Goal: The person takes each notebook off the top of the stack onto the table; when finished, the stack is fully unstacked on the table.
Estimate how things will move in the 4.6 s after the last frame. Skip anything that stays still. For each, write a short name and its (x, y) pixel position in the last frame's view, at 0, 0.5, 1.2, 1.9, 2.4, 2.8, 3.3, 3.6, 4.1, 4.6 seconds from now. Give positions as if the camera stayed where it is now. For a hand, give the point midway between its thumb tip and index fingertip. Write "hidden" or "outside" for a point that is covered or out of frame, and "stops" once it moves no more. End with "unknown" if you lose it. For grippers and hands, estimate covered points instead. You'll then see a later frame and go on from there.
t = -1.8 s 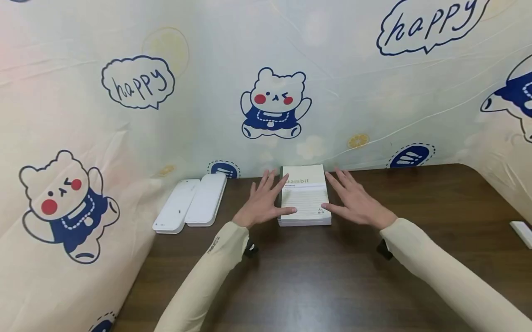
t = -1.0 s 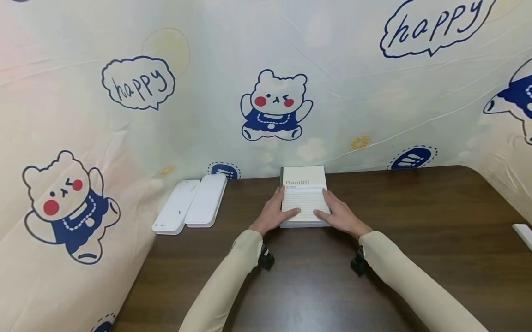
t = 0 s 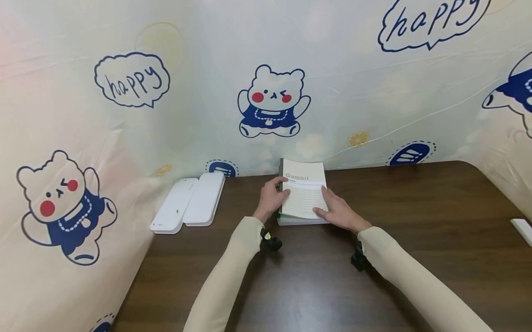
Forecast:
beige Gambit notebook: (303, 189) (286, 186) (253, 195) (256, 199) stops
green Gambit notebook: hidden (304, 190) (304, 190) (304, 190) (304, 190) (304, 190) (310, 192) (315, 195) (349, 182) (358, 192)
left hand: (281, 185) (262, 184) (229, 192) (235, 200) (278, 193) stops
right hand: (311, 197) (311, 198) (312, 198) (312, 198) (312, 197) (311, 194) (321, 193) (321, 195) (357, 187) (368, 193)

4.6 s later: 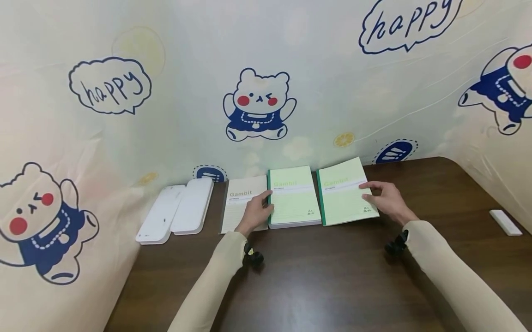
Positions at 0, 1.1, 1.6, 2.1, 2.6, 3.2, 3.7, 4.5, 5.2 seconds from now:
green Gambit notebook: (293, 195) (293, 195) (293, 195) (293, 195) (295, 194) (297, 194) (319, 185) (397, 180) (402, 189)
right hand: (355, 192) (313, 195) (299, 202) (300, 201) (305, 196) (307, 196) (332, 190) (411, 185) (418, 195)

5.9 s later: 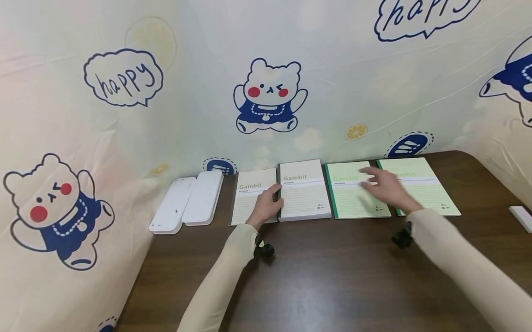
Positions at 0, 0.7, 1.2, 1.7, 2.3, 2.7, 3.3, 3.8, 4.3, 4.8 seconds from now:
beige Gambit notebook: (303, 188) (303, 188) (304, 187) (301, 186) (258, 236) (249, 265) (252, 267) stops
left hand: (274, 191) (274, 191) (278, 186) (276, 186) (229, 236) (221, 266) (223, 269) (225, 265) (273, 190) (281, 195)
right hand: (354, 178) (310, 194) stops

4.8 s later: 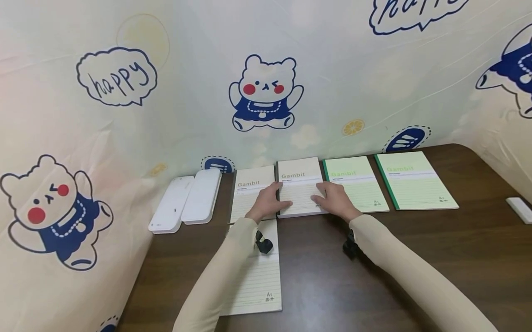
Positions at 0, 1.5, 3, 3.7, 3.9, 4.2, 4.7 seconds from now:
beige Gambit notebook: (300, 185) (317, 188) (318, 261) stops
right hand: (308, 191) (325, 187) (323, 259) (310, 193) (304, 190) (303, 196) (307, 189)

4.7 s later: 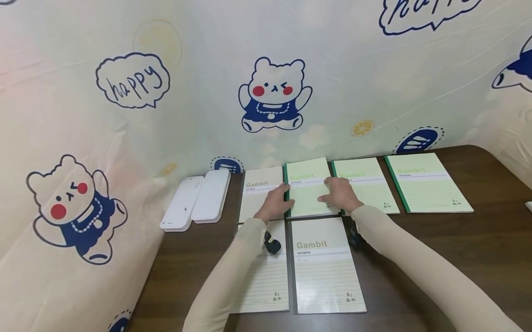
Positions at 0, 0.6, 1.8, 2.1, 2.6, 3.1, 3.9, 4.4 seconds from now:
green Gambit notebook: (311, 186) (330, 183) (400, 264) stops
right hand: (315, 190) (333, 182) (411, 271) (410, 271) (365, 212) (313, 195) (316, 192) (321, 184)

